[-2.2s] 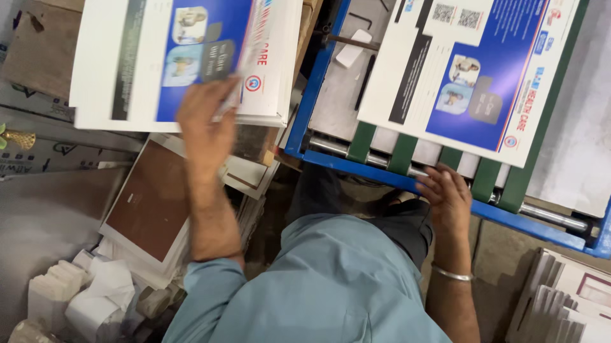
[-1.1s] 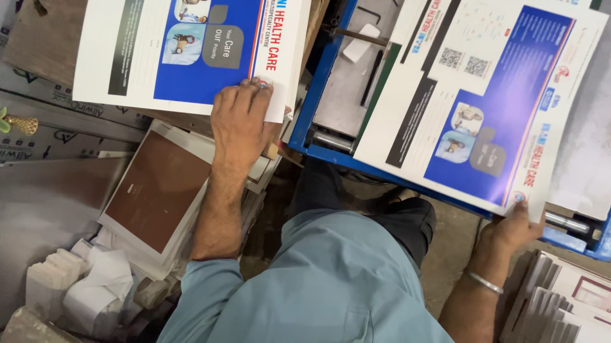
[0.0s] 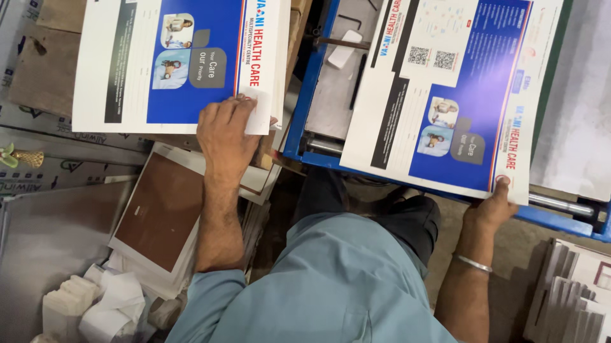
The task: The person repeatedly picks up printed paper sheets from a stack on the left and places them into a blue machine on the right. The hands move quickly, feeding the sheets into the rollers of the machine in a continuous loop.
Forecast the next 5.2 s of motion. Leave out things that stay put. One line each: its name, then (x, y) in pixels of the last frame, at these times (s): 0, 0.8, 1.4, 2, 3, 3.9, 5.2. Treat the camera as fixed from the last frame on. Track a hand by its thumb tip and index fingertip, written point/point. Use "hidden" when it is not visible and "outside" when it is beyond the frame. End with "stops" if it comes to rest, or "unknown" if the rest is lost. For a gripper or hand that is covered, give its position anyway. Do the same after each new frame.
printed health care sheet: (451, 86) (474, 75) (474, 75) hidden hidden hidden hidden
printed health care sheet: (177, 62) (162, 67) (331, 90) (467, 97) (452, 82) (463, 62) hidden
printed health care sheet: hidden hidden (135, 75) (175, 71) (172, 62) (245, 86) (450, 133)
left hand: (263, 120)/(254, 100) (226, 114)/(225, 93) (344, 187)/(337, 144) (259, 123)/(255, 92) (253, 113)/(249, 90) (313, 162)/(317, 127) (372, 267)/(366, 214)
right hand: (505, 176)/(510, 169) (467, 184)/(460, 179) (434, 145)/(430, 126) (514, 191)/(526, 183) (506, 161)/(515, 153) (402, 179)/(394, 159) (504, 238)/(513, 228)

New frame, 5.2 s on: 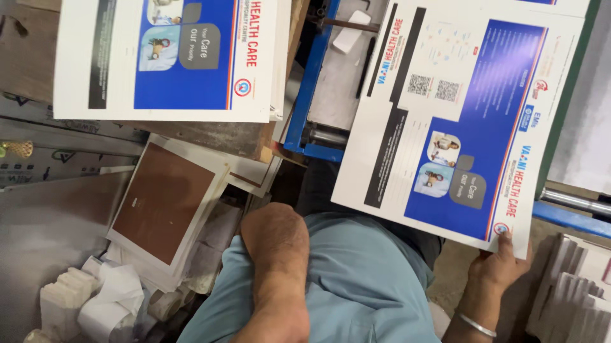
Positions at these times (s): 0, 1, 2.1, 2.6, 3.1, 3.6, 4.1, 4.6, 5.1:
printed health care sheet: (456, 124) (438, 58) (438, 58) hidden hidden hidden hidden hidden hidden
printed health care sheet: (167, 55) (167, 55) (316, 76) (473, 74) (451, 102) (454, 69) (469, 41) (469, 41) hidden
printed health care sheet: hidden hidden (98, 65) (143, 59) (152, 52) (155, 57) (142, 62) (249, 89) (432, 70)
left hand: (371, 266)/(365, 211) (316, 196)/(288, 132) (350, 187)/(347, 137) (248, 106)/(235, 72) (254, 116)/(232, 78) (251, 116)/(235, 88) (221, 119)/(221, 84) (373, 185)/(366, 136) (235, 108)/(225, 74)
right hand: (503, 229)/(513, 219) (511, 157)/(503, 150) (425, 132)/(432, 110) (534, 169)/(545, 161) (492, 208)/(500, 198) (504, 165)/(506, 156) (471, 164)/(464, 158) (389, 145)/(382, 125) (522, 152)/(537, 139)

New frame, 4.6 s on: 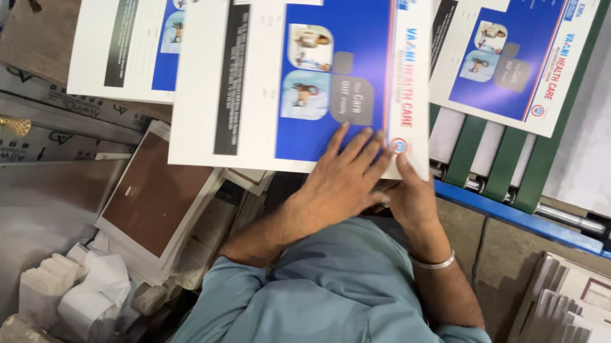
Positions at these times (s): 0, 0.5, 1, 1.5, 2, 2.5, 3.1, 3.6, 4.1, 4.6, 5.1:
printed health care sheet: (305, 81) (458, 85) (463, 114) (471, 101) (470, 82) (486, 61) (486, 61) hidden hidden hidden hidden
printed health care sheet: (129, 46) (129, 46) (195, 50) (197, 52) (191, 58) (172, 59) (369, 87) (469, 92) (472, 118) (472, 95) (488, 68)
printed health care sheet: hidden hidden hidden hidden hidden hidden (164, 52) (188, 55) (199, 48) (194, 49) (192, 53)
left hand: (387, 192)/(384, 144) (260, 106)/(255, 73) (259, 107)/(257, 76) (261, 103)/(261, 83) (259, 102)/(260, 85) (236, 106)/(240, 72) (324, 158)/(309, 107) (269, 111)/(264, 77) (265, 108)/(262, 82) (264, 109)/(261, 82) (264, 117)/(260, 82)
right hand: (402, 156)/(396, 137) (525, 175)/(540, 164) (500, 231)/(509, 219) (514, 214)/(525, 203) (521, 179)/(521, 170) (470, 175)/(468, 165) (468, 161)/(478, 144) (528, 196)/(541, 183) (499, 236)/(510, 226) (519, 196)/(529, 186) (485, 189)/(475, 183)

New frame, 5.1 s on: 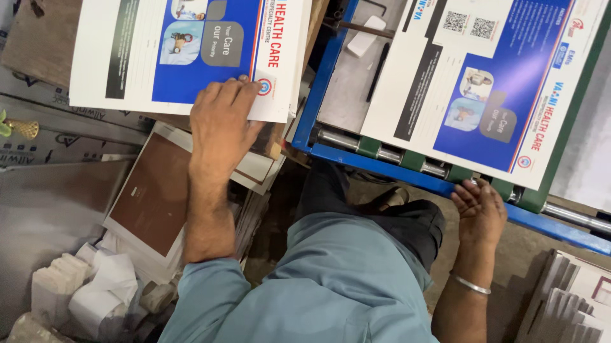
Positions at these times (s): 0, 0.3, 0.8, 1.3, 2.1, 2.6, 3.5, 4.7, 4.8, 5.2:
printed health care sheet: (186, 55) (173, 53) (312, 83) (485, 92) (464, 129) (477, 89) (504, 65) hidden hidden hidden
printed health care sheet: hidden hidden (127, 53) (127, 53) (193, 52) (189, 60) (303, 84) (461, 129) (462, 134) (469, 108)
printed health care sheet: hidden hidden hidden hidden hidden hidden (125, 53) (192, 51) (194, 52) (187, 56)
left hand: (262, 117)/(257, 83) (230, 83)/(230, 61) (381, 209)/(389, 167) (271, 108)/(266, 70) (271, 109)/(269, 82) (275, 112)/(271, 84) (383, 210)/(390, 165) (264, 113)/(260, 83) stops
right hand: (489, 187)/(479, 182) (472, 187)/(463, 181) (408, 163)/(408, 143) (539, 186)/(552, 174) (504, 233)/(518, 222) (510, 182)/(513, 173) (400, 171)/(395, 147) (503, 235)/(509, 226) (502, 240)/(510, 229) (519, 207)/(530, 198)

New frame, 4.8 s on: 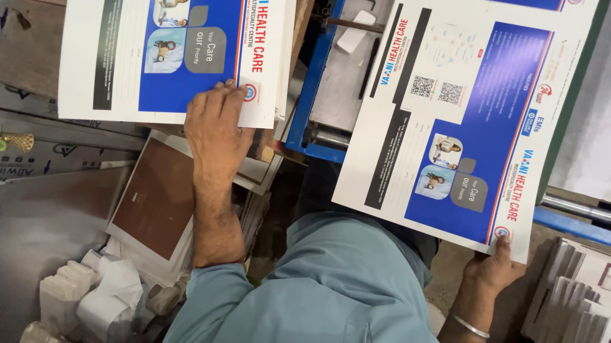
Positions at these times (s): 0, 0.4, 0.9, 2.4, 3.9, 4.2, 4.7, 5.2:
printed health care sheet: (460, 126) (467, 98) (470, 71) hidden hidden hidden hidden hidden
printed health care sheet: (172, 59) (165, 65) (158, 69) (462, 110) (474, 105) stops
printed health care sheet: hidden hidden hidden (160, 62) (164, 64) (164, 64) (158, 61) (147, 59)
left hand: (252, 116)/(243, 87) (253, 114)/(243, 90) (250, 125)/(239, 91) (255, 113)/(248, 83) (244, 112)/(242, 91) (247, 115)/(243, 91) (245, 115)/(237, 92) (218, 128)/(218, 92)
right hand: (505, 233)/(513, 221) (521, 200)/(533, 188) (491, 183)/(481, 176) (536, 201)/(551, 186) (477, 193)/(472, 186) (447, 204)/(441, 196) (423, 206)/(416, 199) (420, 199)/(413, 192)

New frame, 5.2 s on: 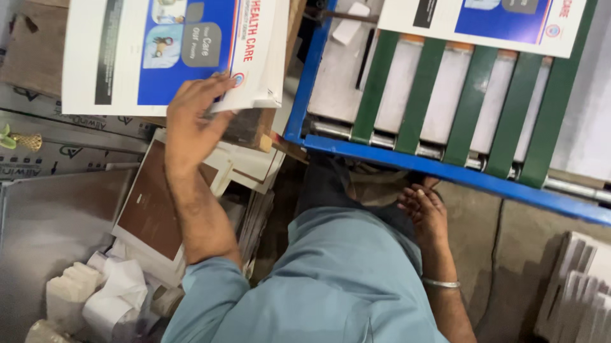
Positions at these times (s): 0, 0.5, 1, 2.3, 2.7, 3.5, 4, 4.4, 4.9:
printed health care sheet: (162, 52) (299, 79) (474, 88) (484, 23) (484, 23) hidden hidden hidden hidden
printed health care sheet: hidden (123, 43) (123, 43) (187, 34) (236, 64) (476, 82) (461, 80) (469, 65) (470, 45)
printed health care sheet: hidden hidden hidden hidden (93, 38) (184, 42) (187, 36) (181, 39) (182, 34)
left hand: (227, 112)/(227, 77) (382, 196)/(387, 154) (252, 102)/(240, 68) (247, 126)/(246, 102) (306, 137)/(310, 112) (258, 99)/(249, 74) (257, 95)/(249, 76) (257, 100)/(247, 79) (254, 101)/(246, 80)
right hand: (422, 191)/(414, 184) (401, 154)/(391, 141) (526, 182)/(538, 171) (497, 156)/(498, 152) (391, 170)/(381, 146) (538, 176)/(549, 166) (516, 178)/(526, 170) (519, 152)/(519, 145) (496, 185)/(493, 178)

